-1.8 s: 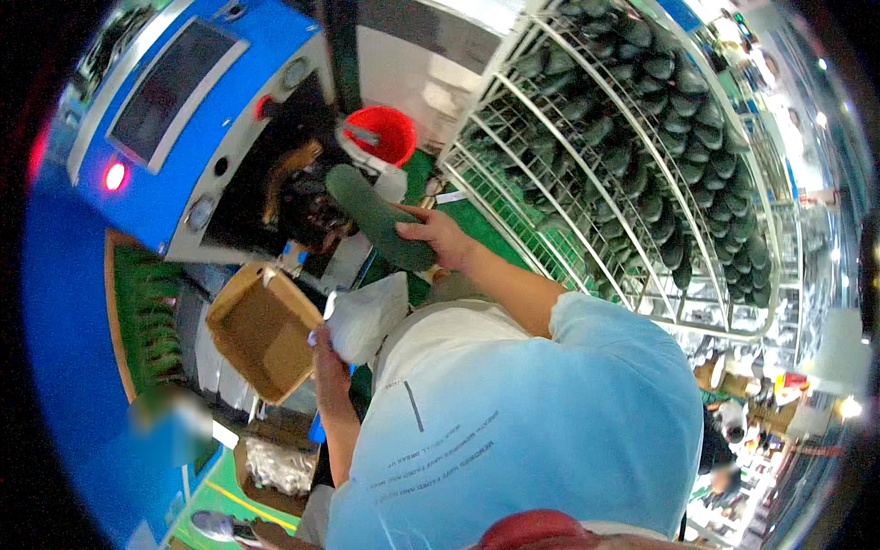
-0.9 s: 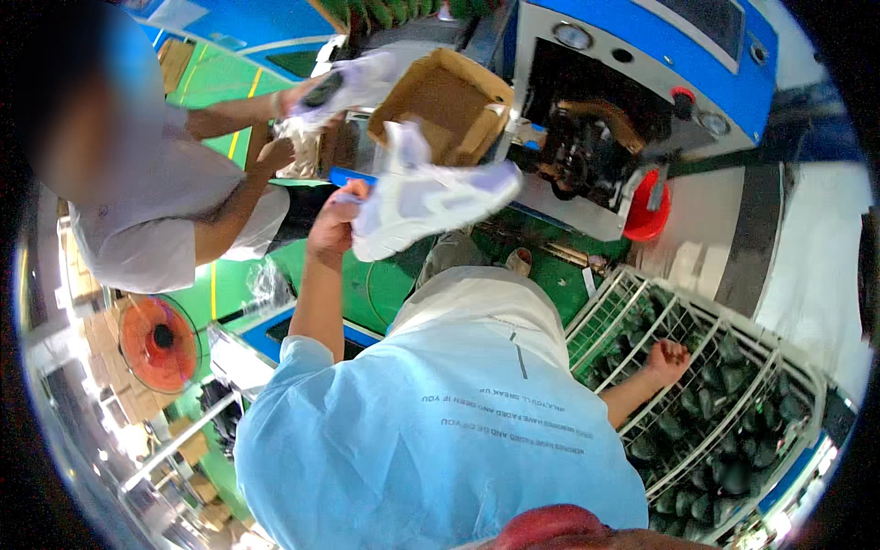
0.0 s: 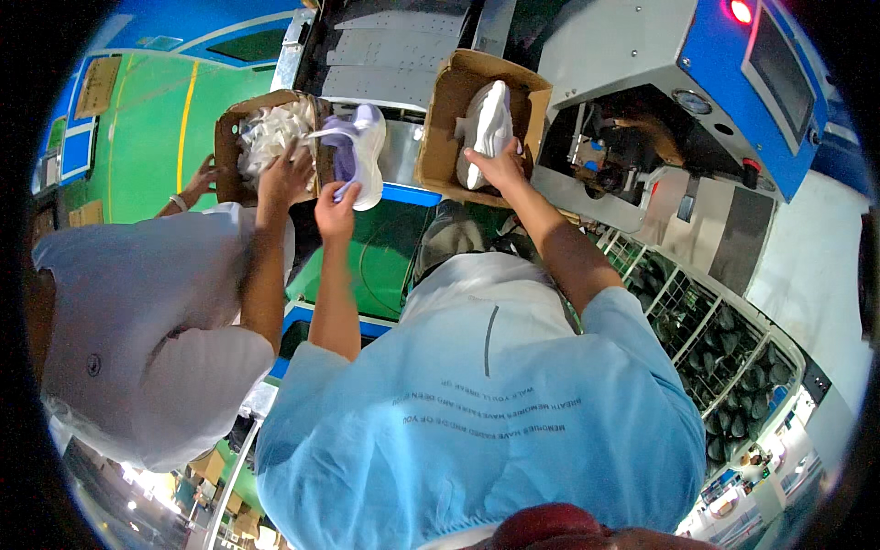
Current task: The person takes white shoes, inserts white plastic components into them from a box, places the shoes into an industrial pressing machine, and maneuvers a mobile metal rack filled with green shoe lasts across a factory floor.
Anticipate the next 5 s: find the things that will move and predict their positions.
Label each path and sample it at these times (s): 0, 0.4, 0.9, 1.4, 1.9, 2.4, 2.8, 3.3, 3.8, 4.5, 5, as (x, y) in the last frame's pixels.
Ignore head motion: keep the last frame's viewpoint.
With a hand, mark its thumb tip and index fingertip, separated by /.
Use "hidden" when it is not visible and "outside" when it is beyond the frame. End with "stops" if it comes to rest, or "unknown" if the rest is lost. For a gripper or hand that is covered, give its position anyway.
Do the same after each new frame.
white and lavender sneaker: (487, 132) (496, 132) (666, 266) (725, 339) (747, 355) (721, 266) (699, 203) (713, 189) (708, 271) (569, 247) (590, 260)
green shoe last: hidden hidden hidden (608, 221) (610, 246) hidden hidden hidden (637, 179) (636, 268) (691, 370)
left hand: (354, 191)/(347, 191) (365, 194)/(344, 176) (541, 235)/(568, 177) (609, 274)/(598, 247) (589, 256)/(581, 274) (599, 222)/(588, 227) (604, 200)/(608, 206) (567, 199)/(568, 207) (602, 205)/(600, 244) (527, 195)/(526, 199) (547, 234)/(543, 220)
right hand: (464, 155)/(515, 138) (515, 143)/(502, 145) (607, 234)/(573, 238) (660, 257)/(642, 220) (662, 281)/(647, 227) (652, 236)/(667, 209) (631, 184)/(663, 151) (632, 172)/(666, 150) (613, 271)/(647, 249) (639, 294)/(635, 272) (680, 379)/(688, 366)

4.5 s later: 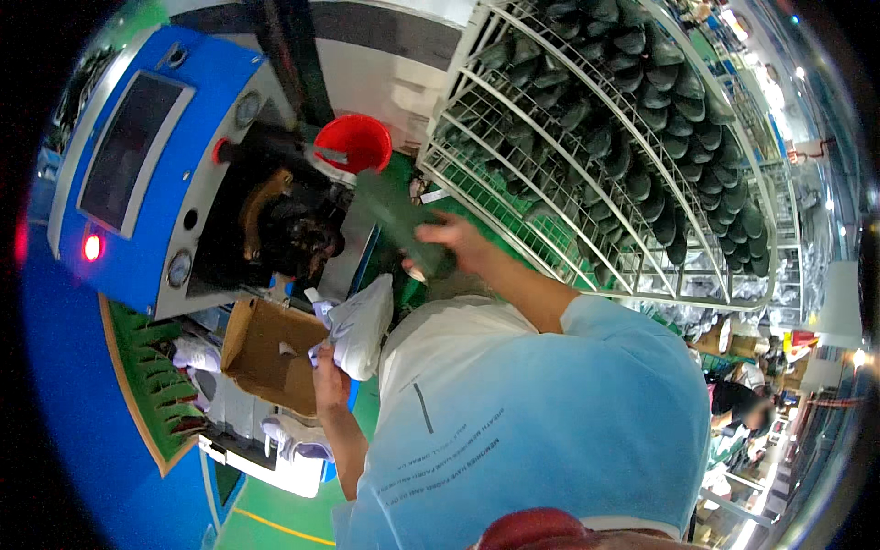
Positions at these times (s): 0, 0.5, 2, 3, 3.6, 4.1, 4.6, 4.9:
white and lavender sneaker: (298, 439) (298, 439) (548, 521) hidden hidden hidden hidden hidden
white and lavender sneaker: (357, 327) (378, 298) (545, 521) hidden hidden hidden hidden hidden
green shoe last: (401, 224) (569, 102) hidden hidden hidden hidden hidden hidden
white and lavender sneaker: (197, 353) (197, 353) (197, 353) (212, 360) (193, 419) (238, 373) (326, 252) (362, 273)
green shoe last: hidden hidden hidden (200, 352) (202, 415) (226, 365) (304, 259) (366, 297)
left hand: (327, 340)/(339, 328) (362, 324)/(355, 318) (563, 509)/(571, 508) (224, 344)/(218, 357) (223, 408)/(201, 409) (267, 366)/(254, 345) (302, 324)/(316, 317) (329, 295)/(352, 286)
right hand: (426, 228)/(411, 219) (581, 117)/(563, 108) (309, 281)/(294, 280) (185, 286)/(155, 245) (177, 305)/(150, 270) (289, 378)/(233, 280) (347, 231)/(311, 221) (390, 253)/(345, 239)

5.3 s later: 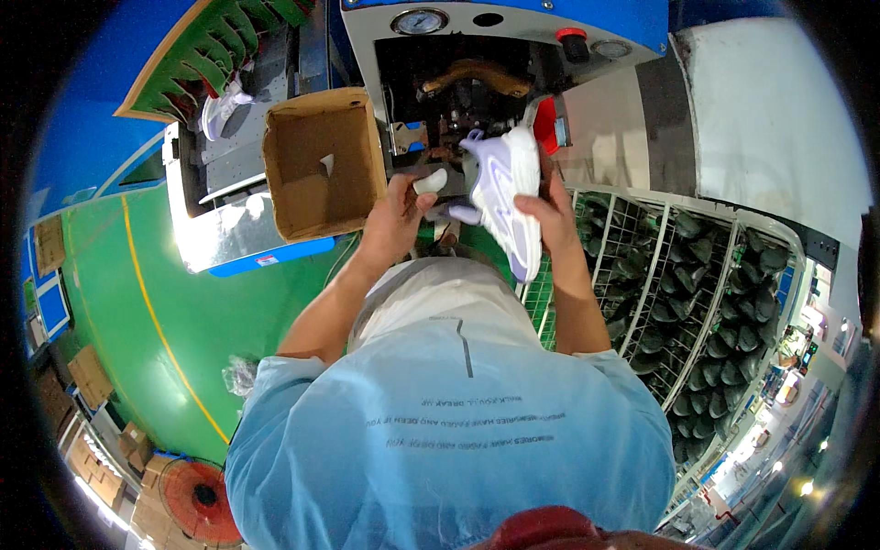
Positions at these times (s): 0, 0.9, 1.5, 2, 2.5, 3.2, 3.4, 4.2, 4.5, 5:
white and lavender sneaker: (507, 197) (491, 109) (484, 227) (428, 236) (470, 230) (202, 218) (206, 246) (217, 245) stops
green shoe last: (470, 173) (469, 152) (468, 139) (463, 145) (800, 374) hidden hidden hidden hidden hidden
white plastic insert: (430, 181) (325, 161) (360, 136) stops
white and lavender sneaker: (223, 110) (223, 110) (223, 110) (223, 110) (223, 110) (223, 110) (223, 110) (231, 103) (244, 143) (434, 216)
green shoe last: hidden hidden hidden hidden hidden hidden hidden hidden (232, 112) (369, 194)
left hand: (433, 200)/(419, 184) (323, 168)/(323, 171) (436, 168)/(466, 197) (413, 196)/(426, 204) (449, 210)/(429, 212) (211, 248)/(215, 242) (238, 255)/(232, 257) (242, 125)/(235, 134) (254, 204)/(276, 196) (420, 256)/(404, 198)
right hand: (517, 202)/(531, 147) (455, 127)/(486, 75) (451, 257)/(475, 201) (479, 168)/(487, 152) (783, 387)/(790, 397) (808, 312)/(816, 305) (670, 144)/(686, 103) (379, 28)/outside (363, 88)/(394, 21) (434, 202)/(413, 162)

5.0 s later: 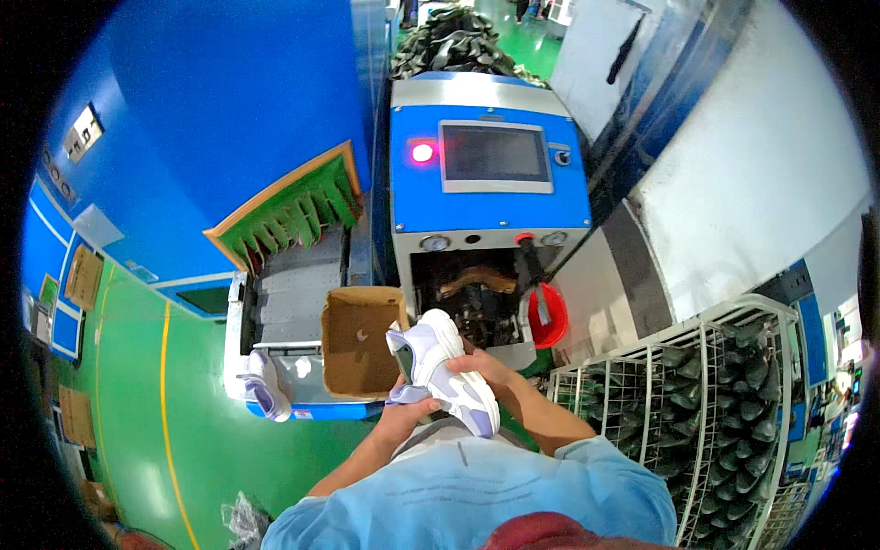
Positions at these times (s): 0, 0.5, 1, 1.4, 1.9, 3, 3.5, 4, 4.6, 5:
white and lavender sneaker: (448, 371) (519, 398) (498, 387) (504, 342) (484, 324) (500, 341) (481, 323) (482, 310) (480, 412) (441, 402)
green shoe last: (404, 360) (474, 368) (460, 374) hidden hidden hidden hidden hidden (492, 340) (489, 352)
white plastic insert: hidden hidden (442, 371) (463, 361) (467, 347) (467, 372) (461, 351) (387, 358) (394, 369) (394, 369)
left hand: (439, 404)/(428, 368) (466, 418)/(463, 433) (447, 377)/(447, 375) (468, 364)/(469, 364) (466, 345)/(469, 350) (470, 376)/(468, 370) (464, 349)/(466, 354) (404, 360)/(410, 370) (479, 387)/(490, 413) (418, 377)/(428, 385)
right hand: (449, 366)/(435, 342) (513, 383)/(491, 379) (501, 384)/(503, 354) (510, 337)/(532, 302) (482, 326)/(497, 280) (511, 339)/(523, 312) (480, 327)/(495, 285) (483, 319)/(500, 282) (502, 406)/(522, 376) (491, 372)/(508, 347)

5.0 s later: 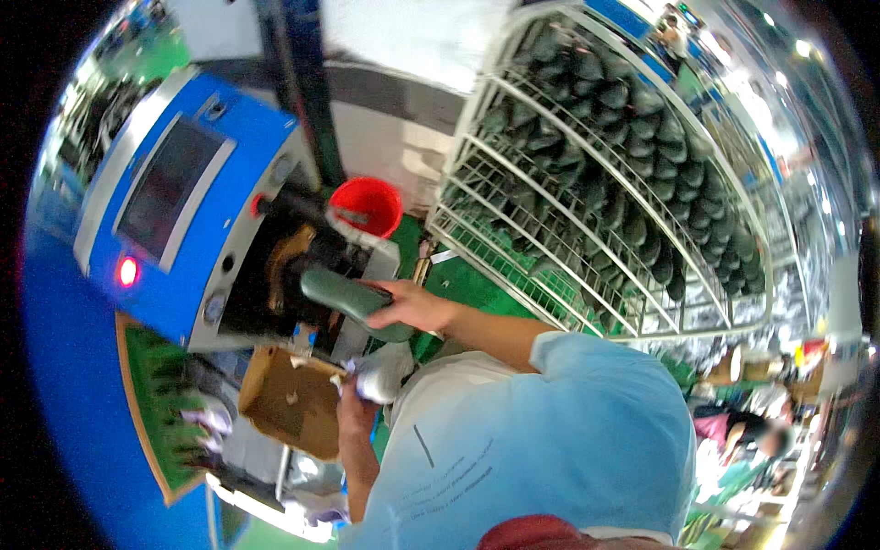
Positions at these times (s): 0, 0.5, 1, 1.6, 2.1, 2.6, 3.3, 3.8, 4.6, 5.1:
white and lavender sneaker: (319, 506) (319, 506) (319, 506) (311, 523) outside hidden hidden hidden hidden hidden
white and lavender sneaker: (381, 374) (409, 327) (410, 360) (309, 489) (450, 532) hidden hidden hidden hidden hidden
green shoe last: (355, 302) (708, 85) hidden hidden hidden hidden hidden hidden hidden hidden
white and lavender sneaker: (206, 417) (206, 417) (206, 417) (206, 417) (206, 417) (206, 417) (223, 418) (209, 431) (322, 342) (389, 314)
green shoe last: hidden hidden hidden hidden hidden hidden (212, 408) (214, 440) (307, 387) (387, 339)
left hand: (349, 373)/(364, 365) (386, 334)/(387, 332) (391, 379)/(392, 381) (340, 493)/(340, 499) (475, 534)/(477, 537) (491, 541)/(492, 540) (236, 410)/(230, 423) (235, 440)/(216, 443) (323, 361)/(322, 370) (357, 333)/(371, 326)
right hand: (375, 314)/(363, 279) (709, 105)/(723, 88) (667, 83)/(667, 70) (511, 52)/(494, 36) (332, 213)/(314, 208) (220, 299)/(198, 295) (221, 326)/(196, 280) (213, 341)/(185, 296) (339, 335)/(295, 294) (404, 302)/(367, 289)

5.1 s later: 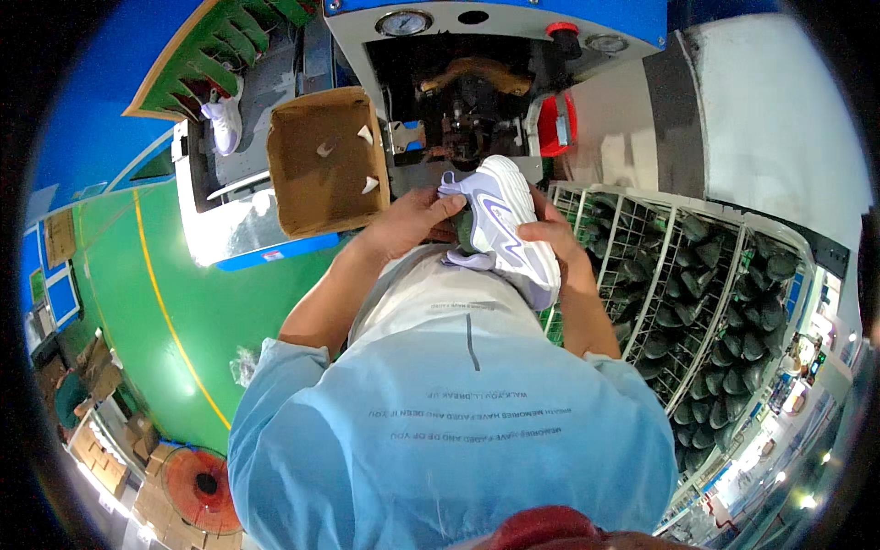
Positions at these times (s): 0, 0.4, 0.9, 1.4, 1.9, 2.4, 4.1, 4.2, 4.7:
white and lavender sneaker: (506, 228) (524, 173) (487, 127) (496, 108) (454, 239) (427, 220) (234, 230) stops
green shoe last: (463, 227) hidden hidden hidden (467, 149) (536, 191) hidden hidden hidden
white plastic insert: hidden (443, 206) (397, 185) (383, 167) (369, 151) stops
left hand: (457, 196)/(466, 201) (444, 214)/(430, 202) (395, 193)/(393, 198) (362, 162)/(367, 172) (432, 185)/(455, 211) (392, 172)/(415, 190) (223, 163)/(225, 161) (225, 121)/(220, 115) (213, 136)/(219, 134)
right hand: (521, 234)/(504, 179) (524, 170)/(553, 127) (465, 134)/(497, 85) (461, 129)/(490, 83) (440, 268)/(459, 211) (546, 218)/(547, 192) (331, 29)/outside (332, 29)/outside (334, 44)/outside

